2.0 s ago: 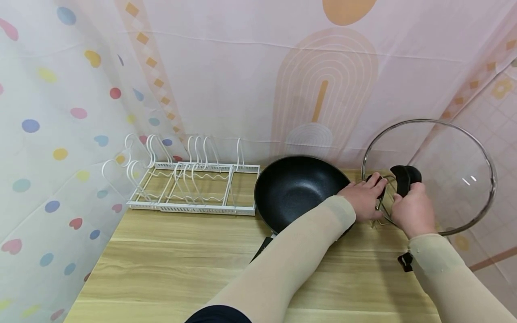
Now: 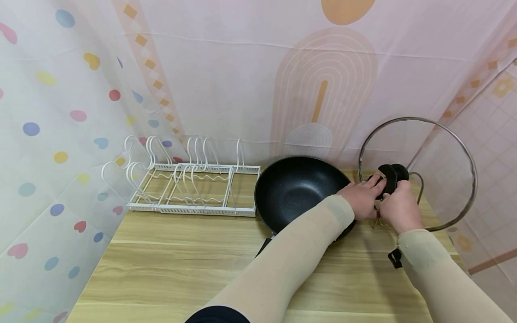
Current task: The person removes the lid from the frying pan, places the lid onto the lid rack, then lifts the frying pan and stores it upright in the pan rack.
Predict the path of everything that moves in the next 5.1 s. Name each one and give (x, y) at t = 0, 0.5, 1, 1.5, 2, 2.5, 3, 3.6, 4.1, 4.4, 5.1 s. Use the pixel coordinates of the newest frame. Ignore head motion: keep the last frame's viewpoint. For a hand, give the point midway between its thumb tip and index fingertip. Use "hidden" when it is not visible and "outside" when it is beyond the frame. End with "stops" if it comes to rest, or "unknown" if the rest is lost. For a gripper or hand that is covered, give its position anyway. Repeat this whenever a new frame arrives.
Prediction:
left hand: (372, 196) (370, 195) (368, 193) (368, 194) (365, 195) (360, 188) (356, 182) (342, 176) (329, 171) (320, 168) (303, 163)
right hand: (381, 187) (381, 185) (378, 186) (375, 187) (374, 187) (375, 187) (374, 186) (373, 187) (373, 187) (372, 186) (357, 184)

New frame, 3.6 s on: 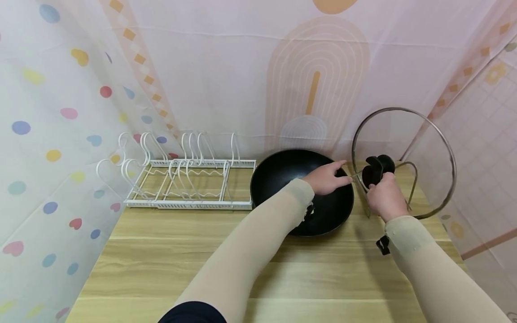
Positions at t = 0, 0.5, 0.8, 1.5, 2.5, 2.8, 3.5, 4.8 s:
black frying pan: (315, 202) (315, 202) (315, 202) (315, 202) (315, 202) (315, 202) (315, 202) (305, 195)
left hand: (336, 169) (324, 163) (315, 161) (298, 156) (284, 176) (278, 194) (268, 223) (254, 245)
right hand: (367, 178) (366, 178) (365, 177) (351, 176) (329, 185) (328, 188) (330, 190) (334, 192)

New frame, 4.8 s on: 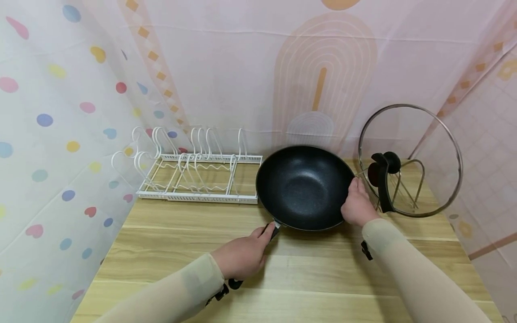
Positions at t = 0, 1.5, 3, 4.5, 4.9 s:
left hand: (259, 238) (259, 239) (263, 242) (266, 245) (268, 247)

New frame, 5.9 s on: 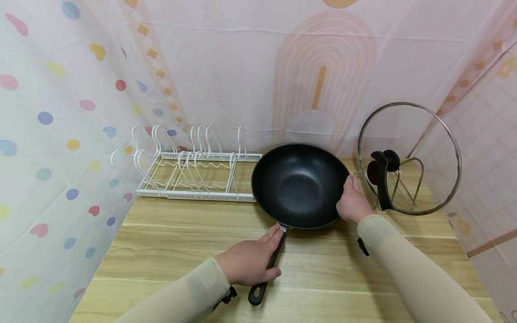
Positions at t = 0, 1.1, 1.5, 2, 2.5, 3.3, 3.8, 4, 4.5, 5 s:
left hand: (270, 249) (276, 253) (277, 254) (276, 251) (280, 253) (281, 255) (284, 253) (285, 253) stops

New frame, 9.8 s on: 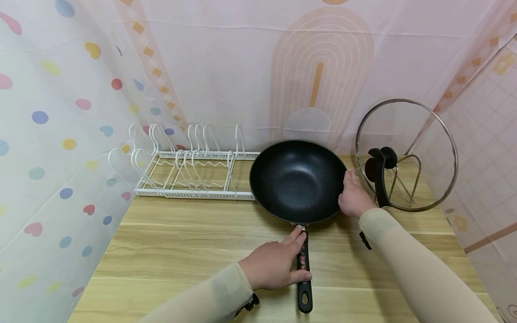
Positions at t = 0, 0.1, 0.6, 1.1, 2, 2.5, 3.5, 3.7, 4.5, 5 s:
left hand: (297, 253) (297, 253) (297, 253) (296, 252) (291, 245) (283, 237) (284, 236) (286, 237) (292, 237) (294, 235)
right hand: (331, 181) (331, 181) (332, 180) (331, 179) (327, 185) (323, 192) (305, 230) (300, 239) (291, 257) (284, 260)

